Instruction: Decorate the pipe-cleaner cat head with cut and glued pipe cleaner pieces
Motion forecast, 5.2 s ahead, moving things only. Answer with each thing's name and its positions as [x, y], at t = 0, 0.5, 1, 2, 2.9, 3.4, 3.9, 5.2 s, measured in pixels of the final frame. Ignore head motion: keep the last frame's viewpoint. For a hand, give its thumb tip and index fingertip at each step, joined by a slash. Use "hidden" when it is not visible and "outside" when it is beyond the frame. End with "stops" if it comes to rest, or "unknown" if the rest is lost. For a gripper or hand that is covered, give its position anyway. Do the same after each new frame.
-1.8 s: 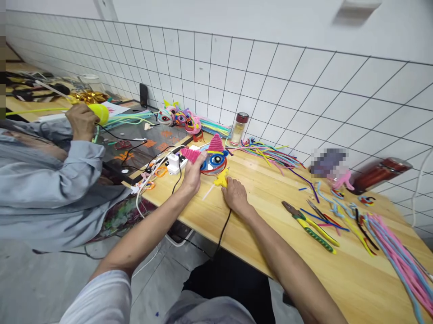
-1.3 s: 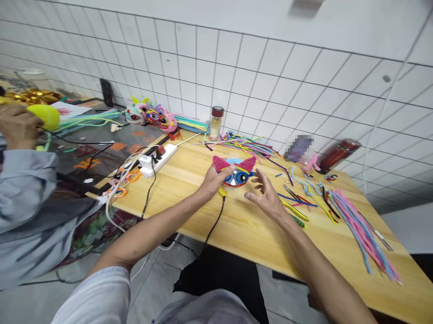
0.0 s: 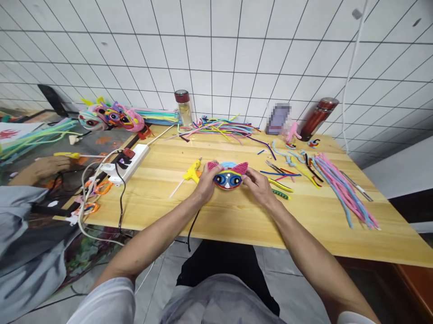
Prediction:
pipe-cleaner cat head with pink ears: [228, 176] [229, 171] [227, 171] [232, 169] stops
left hand: [223, 165]/[219, 164] [227, 171]/[225, 162] [215, 159]/[225, 160] [220, 167]/[223, 158] stops
right hand: [241, 176]/[237, 169] [242, 173]/[238, 170] [243, 173]/[242, 169] [247, 170]/[246, 169] stops

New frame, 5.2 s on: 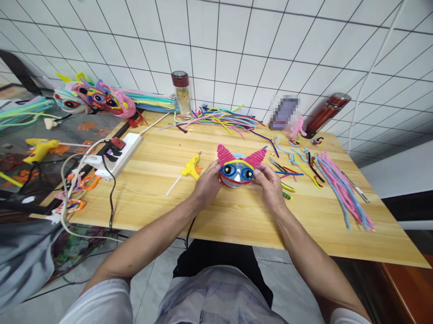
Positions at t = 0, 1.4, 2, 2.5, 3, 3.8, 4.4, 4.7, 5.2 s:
pipe-cleaner cat head with pink ears: [237, 169] [232, 143] [227, 146] stops
yellow hot glue gun: [191, 167] [191, 167] [191, 167] [191, 167] [188, 167] [168, 150] stops
left hand: [223, 163]/[228, 152] [236, 160]/[238, 142] [222, 161]/[225, 141] [183, 145]/[181, 147] [181, 174]/[178, 171] [252, 212]/[257, 207] [267, 214]/[266, 199] [234, 177]/[229, 172] [246, 207]/[245, 204]
right hand: [254, 169]/[250, 166] [250, 156]/[248, 151] [263, 158]/[261, 150] [257, 183]/[252, 182] [196, 181]/[195, 172] [217, 196]/[204, 183] [294, 207]/[279, 197] [296, 174]/[291, 171] [321, 165]/[314, 168]

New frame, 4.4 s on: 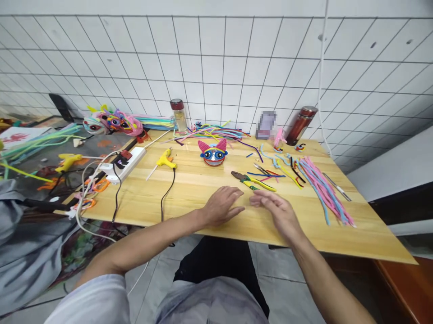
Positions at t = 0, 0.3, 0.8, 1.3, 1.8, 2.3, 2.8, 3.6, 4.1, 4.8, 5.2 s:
short pink pipe cleaner piece: hidden hidden [267, 180] [267, 180] [267, 180] [267, 180] [267, 180] [238, 186] [232, 190] [231, 189] [262, 174]
left hand: [244, 208]/[245, 196] [217, 178]/[215, 175] [231, 206]/[230, 204] [232, 207]/[231, 204] [228, 204]/[231, 203] [228, 204]/[231, 203] [229, 204]/[231, 204] [226, 189]/[230, 183] [225, 188]/[225, 191] stops
right hand: [260, 198]/[253, 192] [268, 172]/[265, 171] [293, 166]/[289, 169] [294, 166]/[292, 178] [291, 166]/[291, 169] [280, 180]/[280, 184] [282, 184]/[284, 185] [237, 176]/[237, 179] [229, 183]/[228, 185] [229, 183]/[227, 182] [261, 167]/[258, 170]

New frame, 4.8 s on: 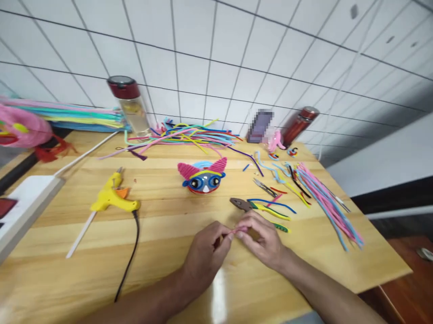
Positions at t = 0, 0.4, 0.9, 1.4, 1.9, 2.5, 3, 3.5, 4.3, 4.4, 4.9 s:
yellow-green handled pliers: [258, 212] [258, 212] [258, 212] [258, 212] [258, 212] [258, 212] [257, 211] [257, 218] [256, 235] [253, 237] [247, 239]
short pink pipe cleaner piece: [236, 230] [279, 203] [274, 203] stops
short blue pipe cleaner piece: [246, 167] [246, 167] [246, 167] [247, 168] [246, 192] [236, 230] [235, 227] [233, 229] [233, 223] [231, 224] [228, 230]
left hand: [231, 234]/[233, 242] [233, 237]/[232, 247] [233, 239]/[234, 249] [235, 238]/[236, 250] [233, 234]/[235, 229] [234, 238]/[233, 243] [232, 234]/[234, 236] [231, 234]/[228, 242] [229, 230]/[227, 236] stops
right hand: [239, 230]/[237, 232] [283, 199]/[277, 202] [277, 179]/[271, 179] [251, 164]/[246, 164] [247, 196]/[240, 191] [252, 227]/[251, 221] [260, 221]/[261, 203] unknown

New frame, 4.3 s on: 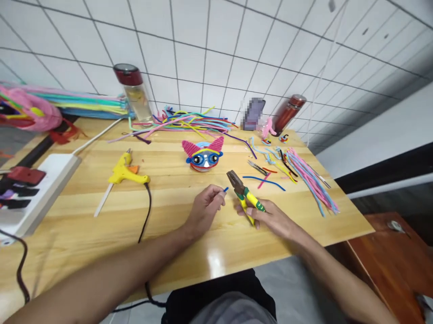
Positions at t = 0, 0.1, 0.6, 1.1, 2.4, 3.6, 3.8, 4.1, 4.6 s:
yellow-green handled pliers: [244, 195] [243, 196] [241, 200] [242, 200] [239, 199] [245, 211] [245, 208] [245, 207] [248, 203]
short blue pipe cleaner piece: [226, 190] [224, 190] [219, 195] [225, 194] [226, 192] [237, 213] [237, 208] [237, 204] [234, 202]
left hand: [223, 194]/[222, 200] [222, 195]/[222, 200] [222, 197]/[223, 200] [224, 199]/[226, 205] [223, 198]/[225, 202] [229, 213]/[231, 219] [228, 211]/[229, 217] [227, 208]/[226, 218] [226, 203]/[227, 211]
right hand: [243, 210]/[237, 211] [242, 211]/[237, 213] [242, 212]/[237, 198] [250, 210]/[243, 189] [248, 207]/[241, 190] [248, 205]/[244, 192] [246, 207]/[243, 194] [245, 209]/[241, 200] [246, 206]/[246, 187]

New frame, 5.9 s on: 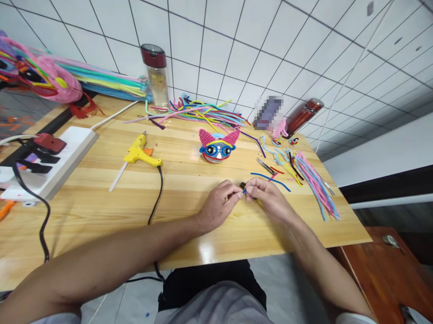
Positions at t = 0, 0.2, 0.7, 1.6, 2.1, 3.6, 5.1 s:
left hand: [241, 194]/[243, 199] [240, 194]/[241, 200] [240, 196]/[239, 202] [233, 189]/[238, 186] [235, 193]/[239, 194] [236, 194]/[240, 196] [221, 160]/[198, 140]
right hand: [244, 188]/[245, 193] [245, 190]/[246, 195] [250, 189]/[250, 193] [249, 170]/[246, 171] [222, 133]/[221, 138] [227, 144]/[218, 137] [260, 200]/[257, 190]

